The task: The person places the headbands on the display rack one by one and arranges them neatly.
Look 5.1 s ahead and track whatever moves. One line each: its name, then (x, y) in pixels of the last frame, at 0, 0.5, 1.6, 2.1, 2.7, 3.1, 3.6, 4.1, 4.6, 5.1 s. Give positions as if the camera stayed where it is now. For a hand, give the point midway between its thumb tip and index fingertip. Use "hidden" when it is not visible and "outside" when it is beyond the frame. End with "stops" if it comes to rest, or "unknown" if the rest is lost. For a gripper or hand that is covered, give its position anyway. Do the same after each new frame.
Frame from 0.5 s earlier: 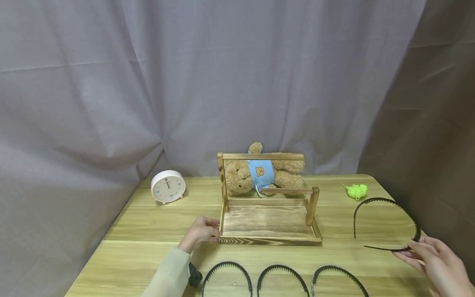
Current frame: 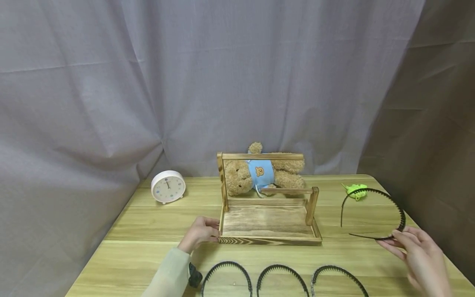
plain black toothed headband: (386, 195) (379, 187) (355, 171) (346, 164) (340, 157) (336, 154) (329, 154) (323, 153) (317, 150) (311, 149)
right hand: (399, 229) (391, 221) (366, 203) (357, 197) (349, 189) (346, 186) (339, 184) (330, 182) (325, 180) (320, 179)

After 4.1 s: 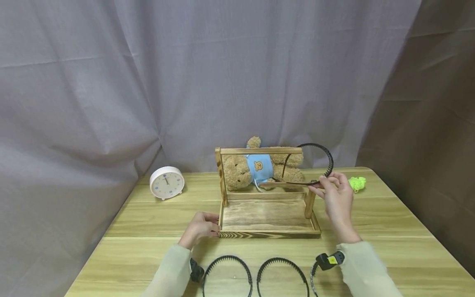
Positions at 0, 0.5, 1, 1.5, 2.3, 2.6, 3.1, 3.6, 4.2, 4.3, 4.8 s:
plain black toothed headband: (321, 147) (315, 144) (309, 143) (303, 143) (289, 142) (284, 143) (274, 145) (264, 144) (252, 146) (250, 146) (242, 145)
right hand: (329, 176) (324, 174) (318, 173) (312, 173) (297, 172) (292, 172) (282, 173) (274, 172) (263, 175) (261, 175) (253, 174)

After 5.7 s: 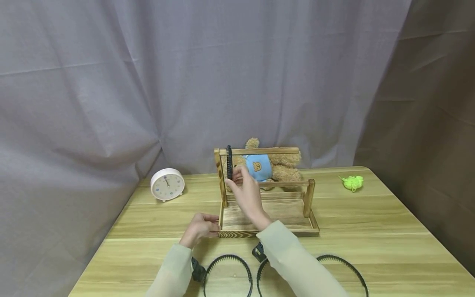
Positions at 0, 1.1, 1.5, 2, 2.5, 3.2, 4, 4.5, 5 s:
right hand: (237, 177) (244, 187) (245, 190) (252, 197) (258, 202) (269, 211) (283, 220) (292, 225) (304, 230)

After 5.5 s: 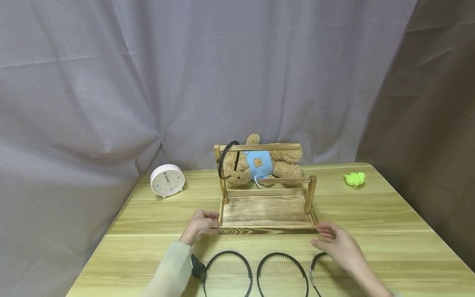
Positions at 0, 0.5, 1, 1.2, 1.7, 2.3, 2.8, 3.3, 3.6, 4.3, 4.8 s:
black headband with rhinestones: (321, 255) (321, 255) (321, 255) (321, 255) (321, 255) (329, 243) (330, 230) (333, 215) (339, 205) (348, 189) (343, 181)
right hand: (321, 231) (335, 238) (354, 250) (361, 262) (367, 274) (365, 270) (366, 257) (367, 247) (370, 239) (377, 224) (373, 216)

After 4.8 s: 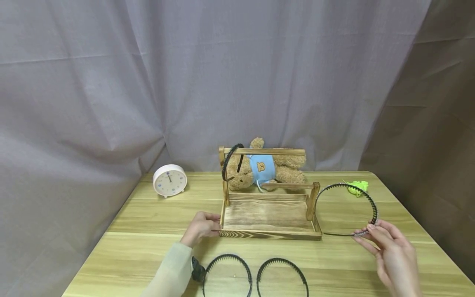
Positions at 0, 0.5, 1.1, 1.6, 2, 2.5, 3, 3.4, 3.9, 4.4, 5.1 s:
black headband with rhinestones: (358, 188) (353, 180) (340, 173) (337, 170) (334, 165) (333, 162) (332, 157) (327, 153) (317, 149) (311, 146) (303, 146)
right hand: (376, 224) (368, 214) (353, 205) (349, 200) (345, 195) (343, 192) (339, 187) (333, 183) (322, 179) (316, 176) (307, 176)

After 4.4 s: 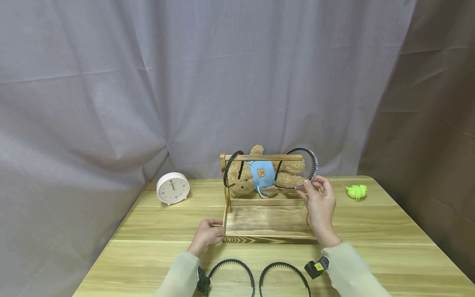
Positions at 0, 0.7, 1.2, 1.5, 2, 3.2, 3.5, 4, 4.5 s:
black headband with rhinestones: (309, 151) (301, 150) (292, 150) (287, 150) (278, 148) (260, 151) (256, 151) (249, 152) (248, 153)
right hand: (314, 180) (306, 179) (297, 178) (292, 177) (283, 176) (265, 178) (260, 178) (254, 178) (252, 178)

